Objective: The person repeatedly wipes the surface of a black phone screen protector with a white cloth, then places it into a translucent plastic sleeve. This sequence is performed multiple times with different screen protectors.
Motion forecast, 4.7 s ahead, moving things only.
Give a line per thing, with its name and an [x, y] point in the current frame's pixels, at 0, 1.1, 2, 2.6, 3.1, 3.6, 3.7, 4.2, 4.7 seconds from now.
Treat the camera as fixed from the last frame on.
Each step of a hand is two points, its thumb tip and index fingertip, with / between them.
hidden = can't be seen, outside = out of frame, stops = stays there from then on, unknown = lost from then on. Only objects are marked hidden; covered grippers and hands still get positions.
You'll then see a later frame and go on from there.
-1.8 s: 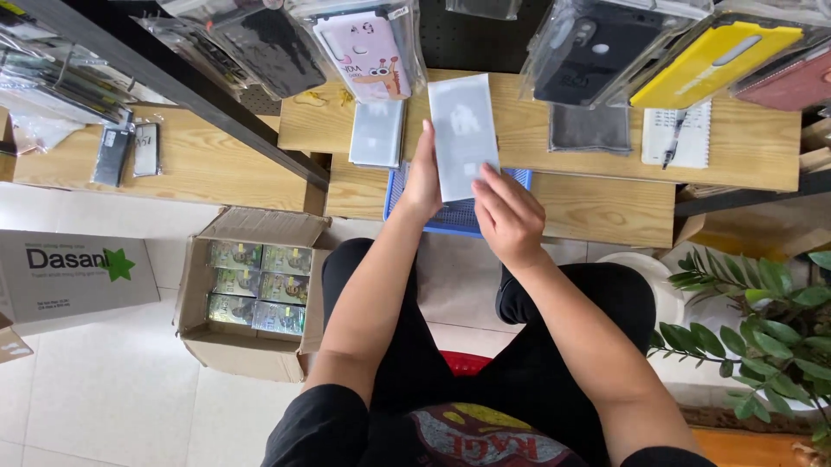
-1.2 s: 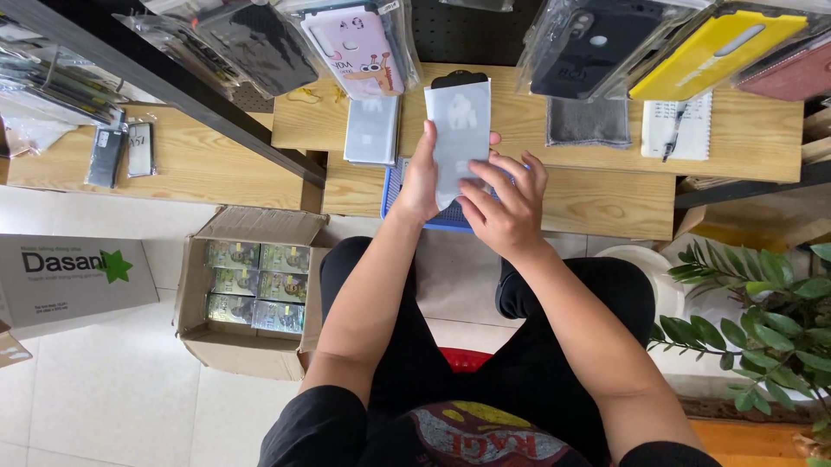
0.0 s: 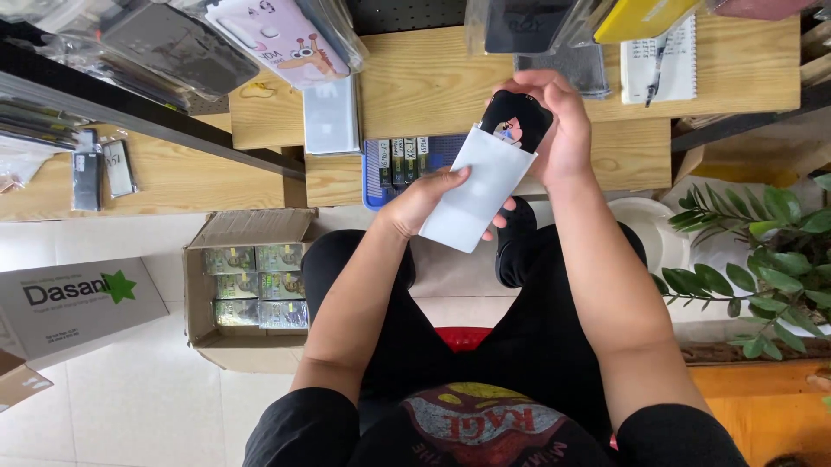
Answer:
translucent white sleeve: [476, 189] [457, 184] [417, 142] [425, 143] [385, 130] [439, 141] stops
black screen protector with gorilla print: [509, 132] [461, 180] [421, 144] [426, 148] [392, 134] [440, 155] [441, 154] [440, 152] [447, 153]
left hand: [467, 172]/[509, 180] [434, 140]/[495, 166] [386, 129]/[443, 113] [397, 130]/[448, 124] [352, 118]/[421, 108] [406, 132]/[454, 127] [411, 130]/[452, 123] [418, 134]/[447, 120] [417, 135]/[454, 130]
right hand: [544, 90]/[521, 81] [515, 113]/[465, 98] [438, 188]/[454, 102] [439, 189]/[420, 124] [422, 253]/[391, 201] [449, 186]/[432, 117] [438, 191]/[413, 124] [428, 186]/[413, 115] [441, 179]/[433, 107]

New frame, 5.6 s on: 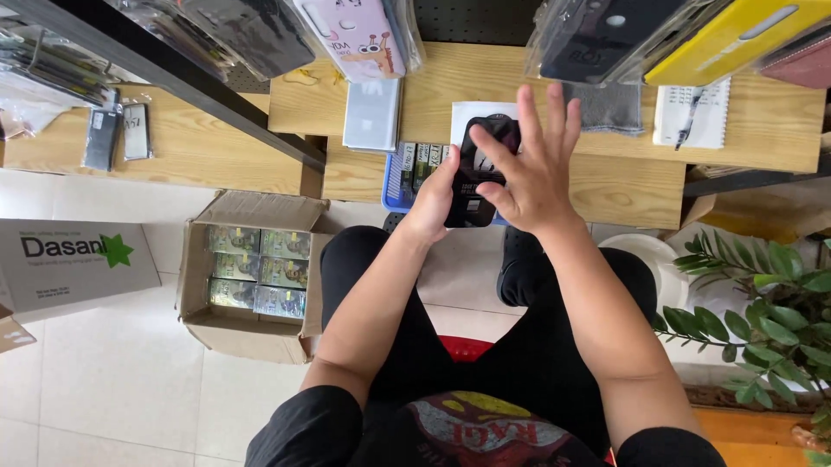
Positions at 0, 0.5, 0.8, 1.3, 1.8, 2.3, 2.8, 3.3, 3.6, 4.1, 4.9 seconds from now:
translucent white sleeve: [480, 153] [482, 150] [478, 152] [477, 153] [479, 151] [455, 127] [477, 146] [445, 132] [429, 125] [444, 134] [484, 153]
black screen protector with gorilla print: [482, 170] [483, 165] [480, 166] [477, 166] [478, 166] [457, 139] [474, 165] [447, 144] [433, 139] [447, 148] [480, 169]
left hand: [455, 146]/[500, 147] [459, 143]/[495, 144] [450, 139]/[508, 147] [449, 139]/[503, 145] [453, 140]/[502, 146] [414, 99]/[484, 114] [451, 129]/[499, 145] [404, 102]/[477, 120] [383, 101]/[468, 120] [402, 104]/[478, 120] [449, 140]/[508, 144]
right hand: [484, 194]/[474, 129] [482, 179]/[482, 113] [511, 169]/[527, 96] [503, 174]/[503, 107] [500, 176]/[513, 101] [436, 243]/[420, 189] [475, 183]/[477, 111] [431, 243]/[414, 190] [435, 261]/[410, 213] [477, 221]/[461, 160] [519, 179]/[511, 114]

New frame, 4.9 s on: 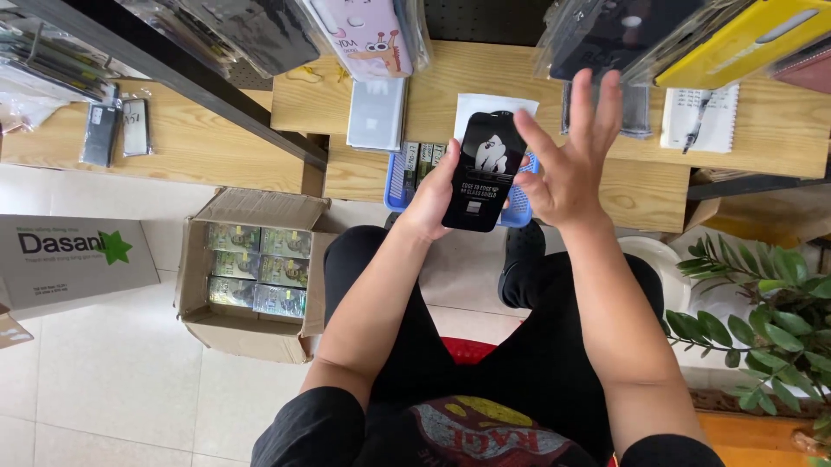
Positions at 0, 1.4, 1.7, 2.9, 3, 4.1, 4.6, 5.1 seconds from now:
translucent white sleeve: [491, 153] [502, 137] [503, 139] [459, 144] stops
black screen protector with gorilla print: [486, 170] hidden [513, 158] [550, 161] [552, 159] [547, 152] [545, 157] [544, 159]
left hand: [455, 140]/[515, 145] [494, 155]/[512, 131] [494, 153]/[507, 128] [452, 131]/[474, 129] [452, 131]/[473, 128] [447, 128]/[455, 153] stops
right hand: [526, 180]/[519, 114] [490, 160]/[523, 113] [537, 134]/[532, 108] [602, 128]/[549, 98] [602, 126]/[549, 96] [597, 117]/[546, 89] [594, 121]/[543, 96] [595, 127]/[543, 101]

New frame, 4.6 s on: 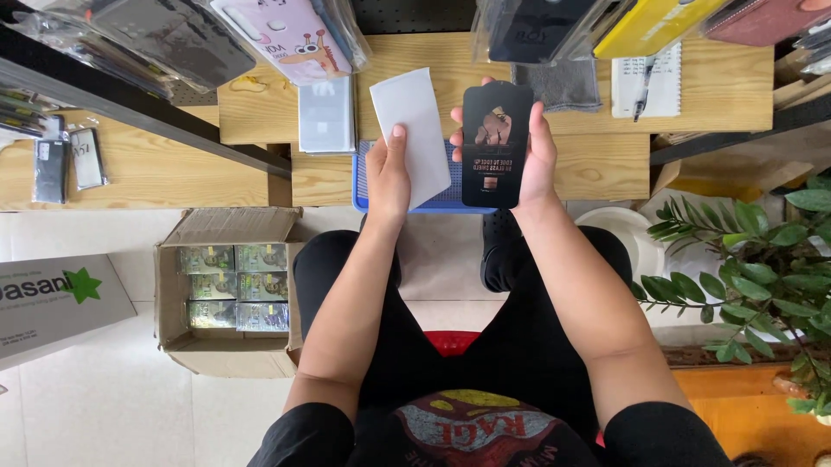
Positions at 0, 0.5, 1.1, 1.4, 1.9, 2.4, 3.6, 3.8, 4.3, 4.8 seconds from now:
translucent white sleeve: [412, 137] [413, 136] [418, 141] [418, 141] [419, 141] [421, 141] [419, 143] [419, 141] [420, 143] [428, 138]
black screen protector with gorilla print: [496, 144] [496, 146] [500, 140] [500, 138] [499, 139] [498, 138] [491, 149] [490, 153] [487, 147] [486, 130]
left hand: [397, 126]/[411, 149] [399, 126]/[411, 149] [405, 128]/[421, 147] [406, 128]/[423, 148] [406, 128]/[420, 151] [408, 130]/[422, 151] [408, 130]/[423, 149] [408, 132]/[420, 150] [409, 132]/[424, 152] [419, 133]/[419, 162]
right hand: [537, 103]/[486, 84] [539, 109]/[487, 88] [543, 99]/[493, 75] [544, 96]/[494, 74] [541, 98]/[490, 76] [541, 96]/[491, 75] [535, 112]/[484, 86] [535, 114]/[482, 89] [524, 105]/[478, 84] [518, 101]/[519, 60]

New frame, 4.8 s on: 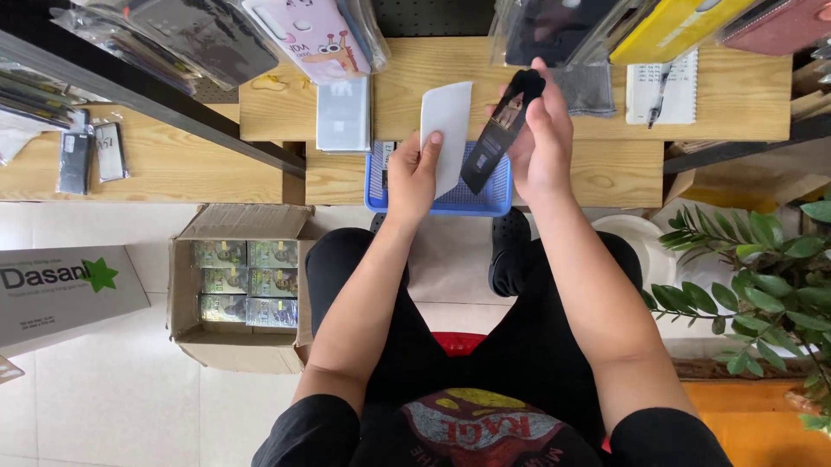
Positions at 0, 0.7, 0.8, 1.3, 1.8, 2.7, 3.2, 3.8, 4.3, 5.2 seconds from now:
translucent white sleeve: [444, 137] [460, 172] [461, 174] [445, 169] [439, 165] [429, 165] stops
black screen protector with gorilla print: [501, 131] [482, 149] [477, 152] [457, 149] [449, 146] [438, 147] [448, 150] [444, 144] stops
left hand: [435, 132]/[434, 161] [467, 157]/[485, 129] [451, 160]/[500, 153] [422, 159]/[488, 151] [416, 159]/[478, 146] [405, 166]/[473, 150] [409, 162]/[480, 147] [411, 156]/[476, 140] [409, 152]/[469, 132] [407, 157]/[474, 140]
right hand: [535, 102]/[536, 63] [500, 118]/[504, 86] [514, 120]/[505, 87] [520, 141]/[508, 98] [511, 133]/[491, 105] [501, 134]/[471, 108] [507, 127]/[472, 112] stops

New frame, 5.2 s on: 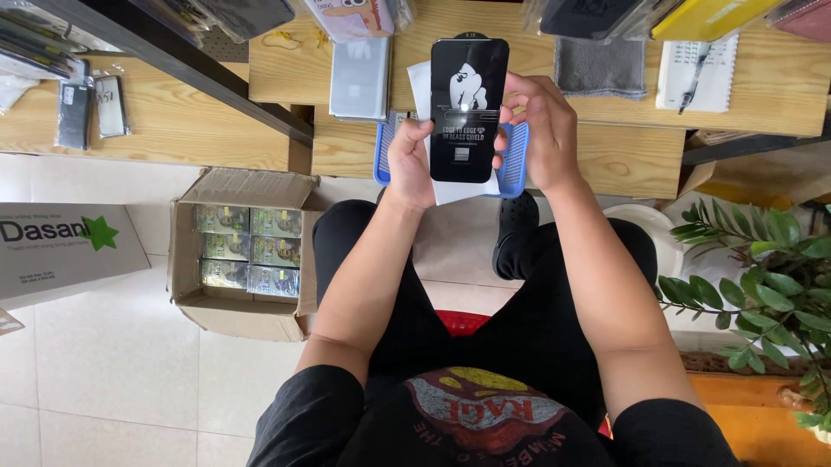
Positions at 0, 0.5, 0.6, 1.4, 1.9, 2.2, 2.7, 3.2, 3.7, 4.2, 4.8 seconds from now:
translucent white sleeve: [453, 132] [478, 152] [484, 163] [485, 154] [493, 188] [498, 195] [491, 150] [452, 111] [366, 77] hidden hidden
black screen protector with gorilla print: [466, 110] [495, 138] [509, 146] [601, 110] [609, 99] [578, 116] hidden hidden hidden hidden hidden
stack of white sleeved screen protectors: [360, 78] [360, 78] [360, 78] [360, 78] [360, 78] [360, 78] [360, 78] [360, 78] [360, 78] [365, 66] [374, 104]
left hand: [429, 124]/[501, 109] [460, 135]/[527, 140] [473, 139]/[537, 154] [493, 139]/[493, 134] [501, 169]/[459, 165] [513, 179]/[470, 174] [493, 136]/[493, 132] [450, 107]/[418, 72] [349, 61]/[329, 30] [383, 74]/[328, 35] [389, 133]/[342, 81]
right hand: [534, 95]/[497, 78] [585, 115]/[542, 61] [582, 119]/[533, 52] [700, 65]/[624, 31] [710, 54]/[639, 19] [657, 65]/[596, 31] [542, 108]/[491, 101] [459, 145]/[456, 134] [448, 139]/[452, 133] [449, 145]/[454, 136] [440, 138]/[435, 137]

